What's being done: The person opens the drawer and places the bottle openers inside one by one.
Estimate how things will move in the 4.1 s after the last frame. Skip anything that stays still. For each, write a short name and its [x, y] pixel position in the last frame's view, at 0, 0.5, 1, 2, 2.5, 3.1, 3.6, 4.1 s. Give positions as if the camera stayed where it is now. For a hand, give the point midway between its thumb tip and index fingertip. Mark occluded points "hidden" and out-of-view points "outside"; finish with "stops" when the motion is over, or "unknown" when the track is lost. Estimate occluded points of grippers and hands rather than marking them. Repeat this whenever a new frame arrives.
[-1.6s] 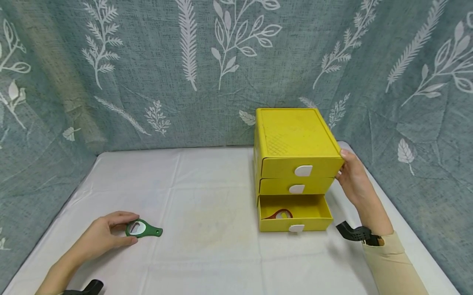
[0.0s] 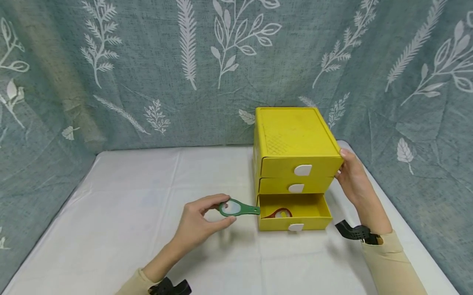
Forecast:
green bottle opener: [238, 208] [274, 203] [276, 211] [275, 210] [275, 210] [275, 210] [275, 210] hidden
yellow drawer with white handle: [295, 217] [295, 217] [295, 217] [295, 217] [295, 217] [295, 217] [294, 215] [291, 205]
left hand: [223, 207] [259, 202] [268, 200] [282, 220] [283, 223] [282, 224] [281, 221] [277, 208]

